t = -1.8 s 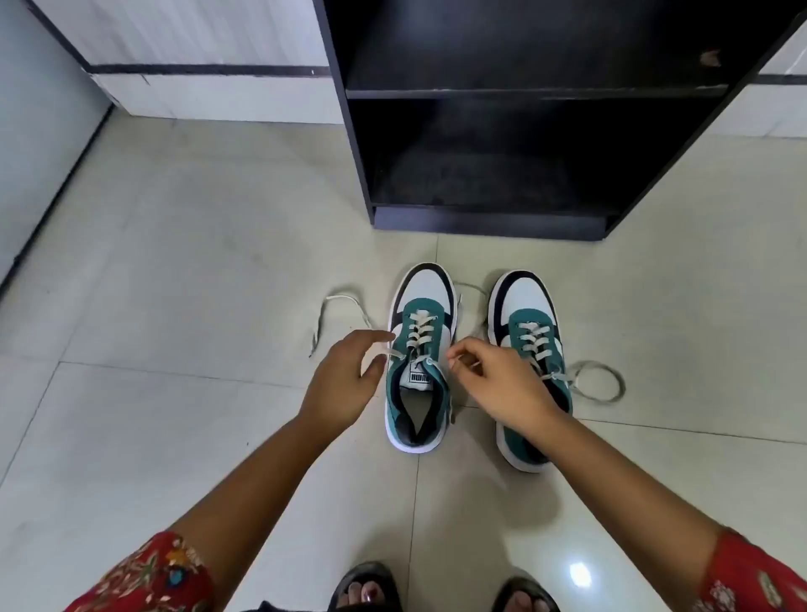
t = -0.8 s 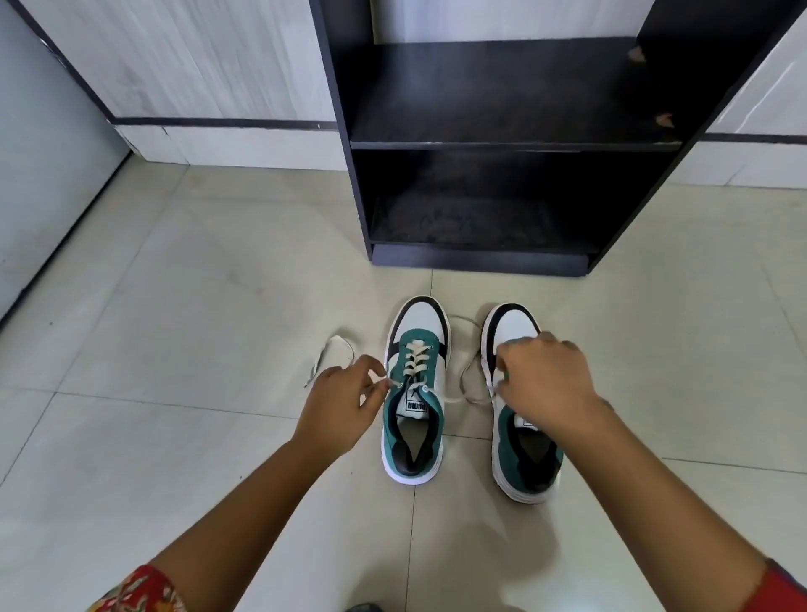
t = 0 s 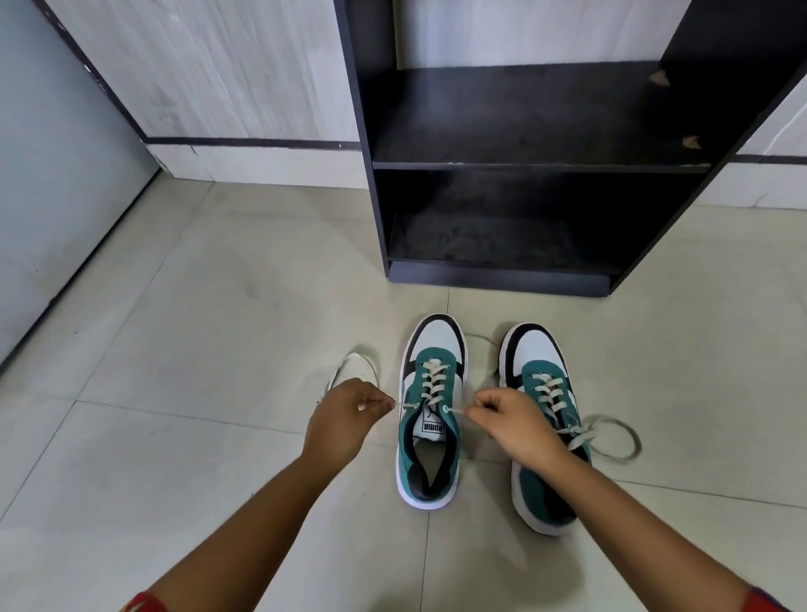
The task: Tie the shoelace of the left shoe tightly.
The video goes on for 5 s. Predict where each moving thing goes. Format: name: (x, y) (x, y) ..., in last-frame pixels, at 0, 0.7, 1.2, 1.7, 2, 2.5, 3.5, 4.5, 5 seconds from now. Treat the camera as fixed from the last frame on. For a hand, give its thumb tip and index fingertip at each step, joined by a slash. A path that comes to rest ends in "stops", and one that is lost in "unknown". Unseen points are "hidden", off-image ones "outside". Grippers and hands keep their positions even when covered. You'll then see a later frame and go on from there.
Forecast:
teal, white and black sneaker: (431, 409) (431, 418) stops
left hand: (393, 399)/(392, 406) (373, 411)/(371, 397) (408, 401)/(425, 403) (393, 399)/(408, 411) (400, 337)/(429, 332) (409, 347)/(413, 366) (367, 347)/(344, 379) (382, 416)/(381, 412) (402, 417)/(408, 411)
right hand: (465, 408)/(488, 428) (463, 414)/(467, 414) (456, 409)/(440, 406) (470, 401)/(450, 405) (435, 333)/(422, 365) (436, 355)/(451, 394) (528, 338)/(521, 351) (474, 429)/(479, 431) (448, 427)/(451, 433)

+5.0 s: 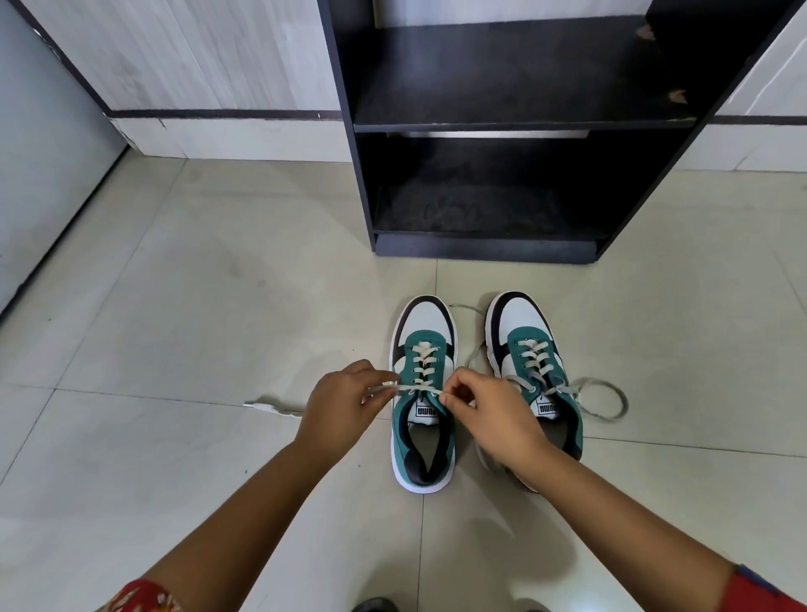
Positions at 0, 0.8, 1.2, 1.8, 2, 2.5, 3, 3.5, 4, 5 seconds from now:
left hand: (395, 387)/(400, 381) (384, 393)/(381, 400) (376, 380)/(382, 398) (395, 356)/(402, 383) (400, 351)/(424, 361) (420, 354)/(428, 363) (419, 371)/(414, 364) (420, 379)/(403, 370) (417, 377)/(394, 374) (377, 354)/(364, 386)
right hand: (441, 394)/(444, 400) (450, 403)/(454, 412) (457, 394)/(457, 417) (463, 362)/(459, 382) (454, 361)/(428, 356) (432, 374)/(432, 360) (444, 356)/(440, 359) (432, 361)/(430, 377) (424, 386)/(429, 387) (448, 388)/(454, 385)

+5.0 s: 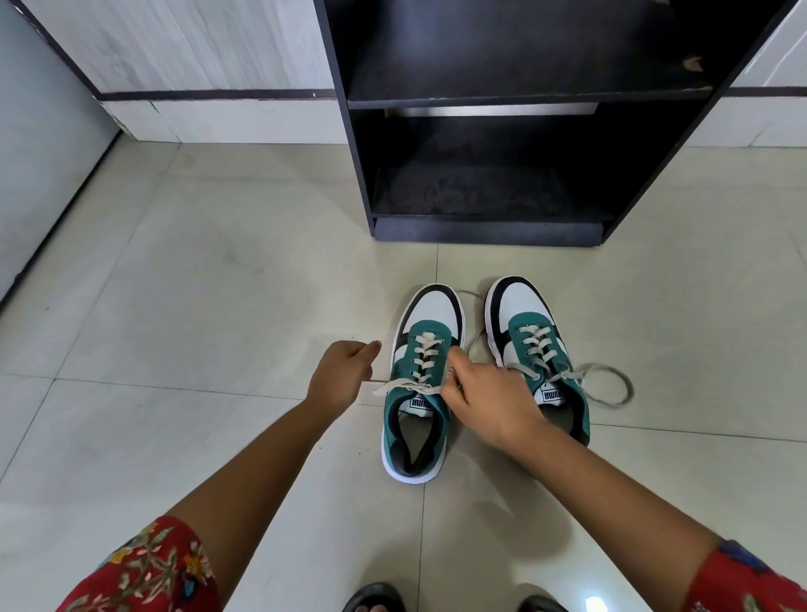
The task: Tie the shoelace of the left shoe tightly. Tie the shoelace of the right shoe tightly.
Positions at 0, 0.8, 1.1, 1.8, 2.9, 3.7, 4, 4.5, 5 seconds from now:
teal, white and black sneaker: (422, 382) (419, 382) (381, 367) stops
teal, white and black sneaker: (538, 375) (538, 375) (538, 375) (538, 375) (523, 375) stops
left hand: (376, 341)/(363, 373) (370, 352)/(385, 366) (351, 341)/(358, 346) (497, 370)/(505, 358) (490, 341)/(481, 344) (495, 364)/(482, 370) (469, 361)/(458, 369) (484, 362)/(492, 377) (501, 369)/(505, 365)
right hand: (448, 375)/(454, 372) (438, 374)/(441, 353) (399, 366)/(406, 344) (571, 387)/(595, 349) (612, 350)/(617, 352) (552, 362)/(582, 399) (564, 380)/(601, 406) (576, 379)/(585, 412) (552, 382)/(552, 380)

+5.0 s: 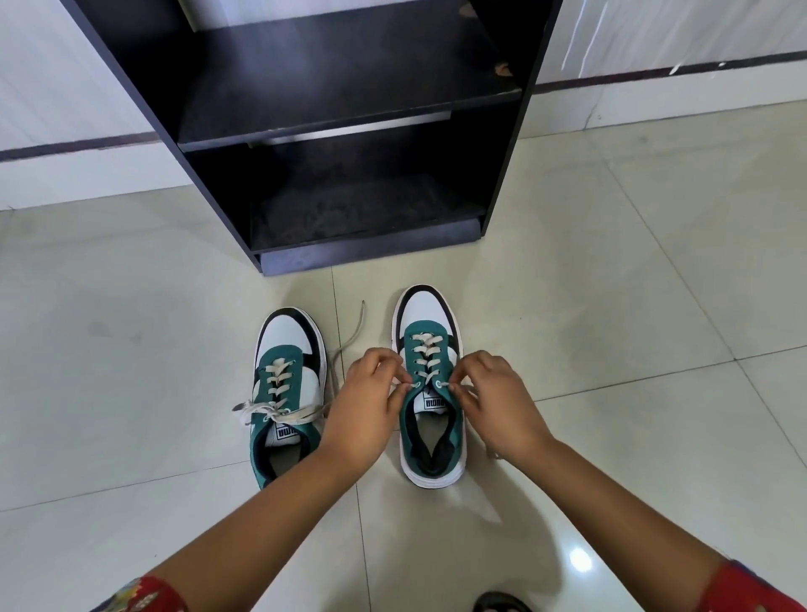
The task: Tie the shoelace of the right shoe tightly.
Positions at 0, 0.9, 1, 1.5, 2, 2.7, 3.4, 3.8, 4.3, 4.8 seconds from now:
left hand: (404, 382)/(408, 376) (419, 396)/(435, 362) (416, 383)/(420, 353) (412, 358)/(420, 327) (397, 355)/(412, 352) (359, 382)/(346, 386) (398, 387)/(406, 378) (386, 399)/(386, 401) (382, 385)/(383, 398) (398, 351)/(425, 350)
right hand: (453, 381)/(454, 379) (442, 376)/(441, 366) (446, 362)/(439, 356) (430, 351)/(413, 354) (418, 375)/(410, 346) (507, 342)/(529, 359) (457, 382)/(449, 374) (473, 380)/(466, 385) (471, 384)/(467, 398) (446, 353)/(426, 358)

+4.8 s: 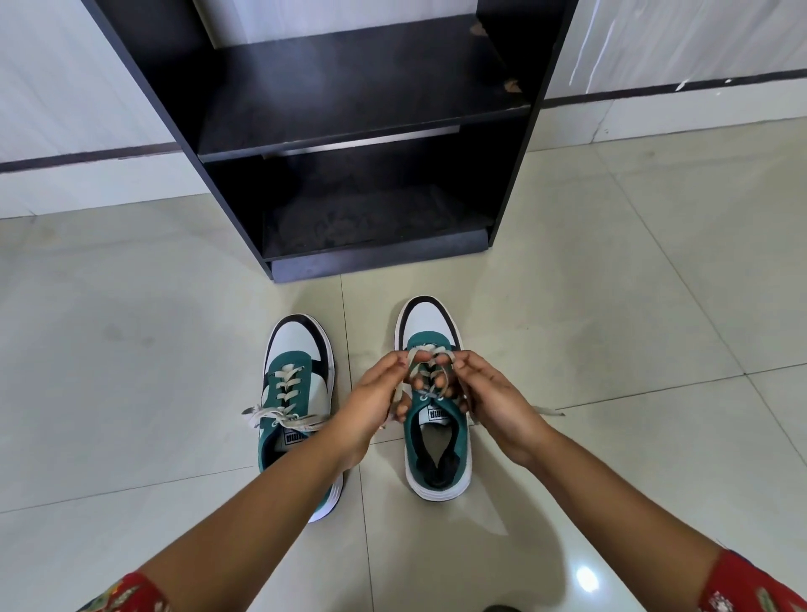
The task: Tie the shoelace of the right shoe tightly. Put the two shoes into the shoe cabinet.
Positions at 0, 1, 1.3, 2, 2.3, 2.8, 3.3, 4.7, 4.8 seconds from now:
left hand: (406, 358)/(433, 358) (417, 364)/(421, 372) (431, 378)/(420, 371) (425, 369)/(408, 370) (427, 368)/(414, 375) (380, 367)/(385, 378) (402, 386)/(392, 385) (328, 495)/(306, 452) (333, 502)/(315, 461)
right hand: (454, 362)/(434, 366) (433, 369)/(429, 367) (437, 363)/(425, 372) (446, 371)/(448, 372) (434, 388)/(443, 387) (485, 382)/(490, 394) (468, 383)/(469, 382) (438, 473)/(429, 430) (431, 476)/(425, 426)

